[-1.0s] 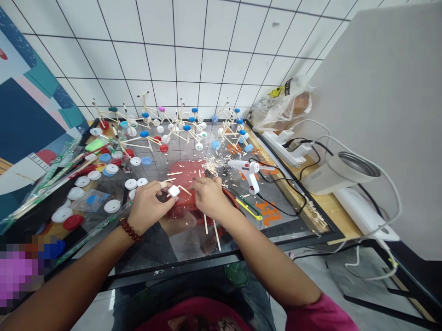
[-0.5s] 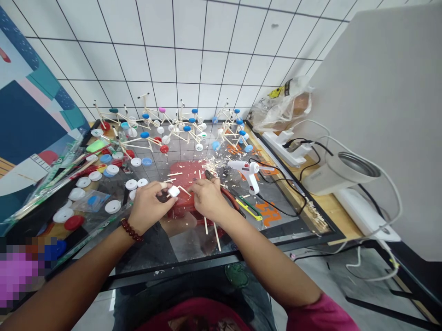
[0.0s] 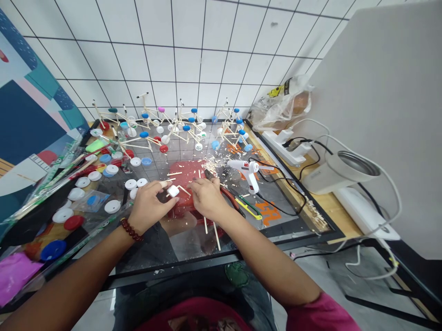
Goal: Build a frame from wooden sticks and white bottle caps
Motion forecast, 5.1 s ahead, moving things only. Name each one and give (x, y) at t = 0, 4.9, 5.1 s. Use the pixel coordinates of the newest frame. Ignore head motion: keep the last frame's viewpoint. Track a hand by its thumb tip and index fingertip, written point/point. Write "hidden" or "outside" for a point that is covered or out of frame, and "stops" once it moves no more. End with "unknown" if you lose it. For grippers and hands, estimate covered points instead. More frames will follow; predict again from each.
left hand: (175, 197)/(172, 186) (154, 179)/(157, 187) (166, 169)/(166, 176)
right hand: (194, 192)/(187, 191) (280, 215)/(279, 218) (281, 214)/(279, 218)

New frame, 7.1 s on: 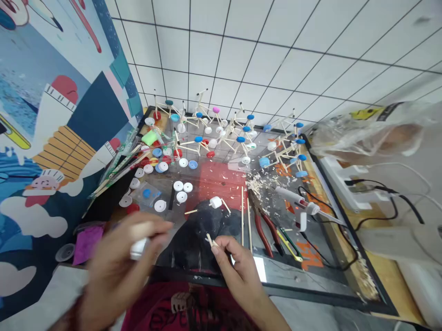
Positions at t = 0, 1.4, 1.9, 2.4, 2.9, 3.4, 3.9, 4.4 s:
short wooden stick: (210, 240) (207, 243) (219, 233) (231, 229) (240, 232) (248, 234) (240, 236) (236, 228)
short wooden stick: (208, 241) hidden hidden hidden (230, 217) stops
left hand: (164, 239)/(169, 227) (207, 246)/(207, 254) (192, 222)/(193, 217) (189, 220)/(187, 225) (191, 202)/(178, 208) (219, 209)/(221, 189) (217, 201)/(217, 195) (219, 214)/(223, 205)
right hand: (214, 245)/(213, 255) (209, 249)/(211, 263) (225, 236)/(221, 250) (236, 235)/(230, 245) (243, 227)/(238, 223) (244, 233)/(238, 233) (237, 235)/(233, 236) (240, 236)/(229, 224)

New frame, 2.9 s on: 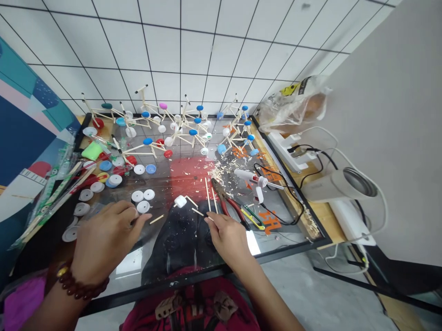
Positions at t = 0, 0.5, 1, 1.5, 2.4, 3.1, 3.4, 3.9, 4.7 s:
short wooden stick: (204, 226) (213, 225) (206, 230) (199, 224) (184, 235) (187, 230) (182, 213) (182, 219) (182, 219)
white hot glue gun: (250, 177) (250, 177) (250, 177) (250, 177) (250, 177) (250, 177) (250, 177) (250, 177) (255, 195)
left hand: (147, 213)/(136, 224) (184, 209)/(182, 188) (180, 202)/(181, 195) (180, 215)/(182, 205) (177, 225)/(177, 230) (173, 223)/(174, 223) (161, 213)/(161, 210) (162, 203)/(169, 196) (157, 203)/(163, 198)
right hand: (209, 219)/(206, 216) (209, 225)/(205, 227) (205, 229)/(202, 231) (205, 229)/(194, 222) (189, 248)/(186, 238) (197, 234)/(190, 235) (191, 220)/(185, 220) (234, 219)/(236, 227) (245, 202)/(245, 199)

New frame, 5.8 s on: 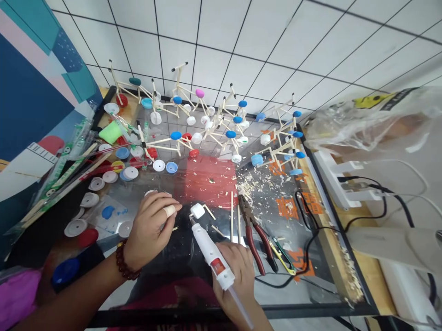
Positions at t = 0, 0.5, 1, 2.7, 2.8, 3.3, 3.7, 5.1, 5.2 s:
short wooden stick: (196, 235) (196, 235) (196, 235) (196, 235) (196, 235) (196, 235) (196, 234) (194, 221) (194, 221)
white hot glue gun: (212, 255) (213, 254) (211, 255) (325, 204) (308, 204) (298, 198) stops
right hand: (216, 261)/(213, 245) (217, 267)/(214, 247) (215, 261)/(212, 249) (307, 209)/(308, 204) (298, 207)/(296, 205) (290, 246)/(294, 243) (203, 247)/(203, 246) (203, 233)/(202, 235) (203, 233)/(202, 235)

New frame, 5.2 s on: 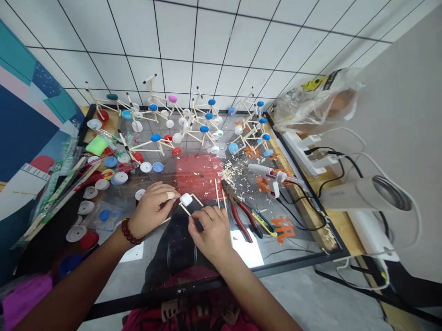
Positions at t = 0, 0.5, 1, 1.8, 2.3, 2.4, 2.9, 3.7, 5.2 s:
left hand: (174, 198)/(181, 199) (171, 201)/(182, 202) (176, 203)/(190, 192) (182, 203)/(192, 196) stops

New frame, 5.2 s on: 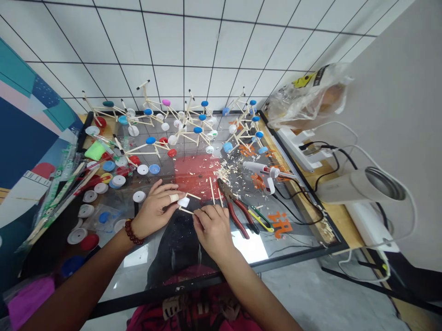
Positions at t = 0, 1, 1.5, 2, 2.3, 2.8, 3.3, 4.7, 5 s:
right hand: (195, 215)/(194, 214) (196, 216)/(194, 216) (196, 216)/(195, 216) (196, 214)/(194, 215) (196, 216)/(194, 212) (199, 214)/(196, 210) (198, 215)/(197, 210) (208, 206)/(200, 195) (207, 206)/(200, 197)

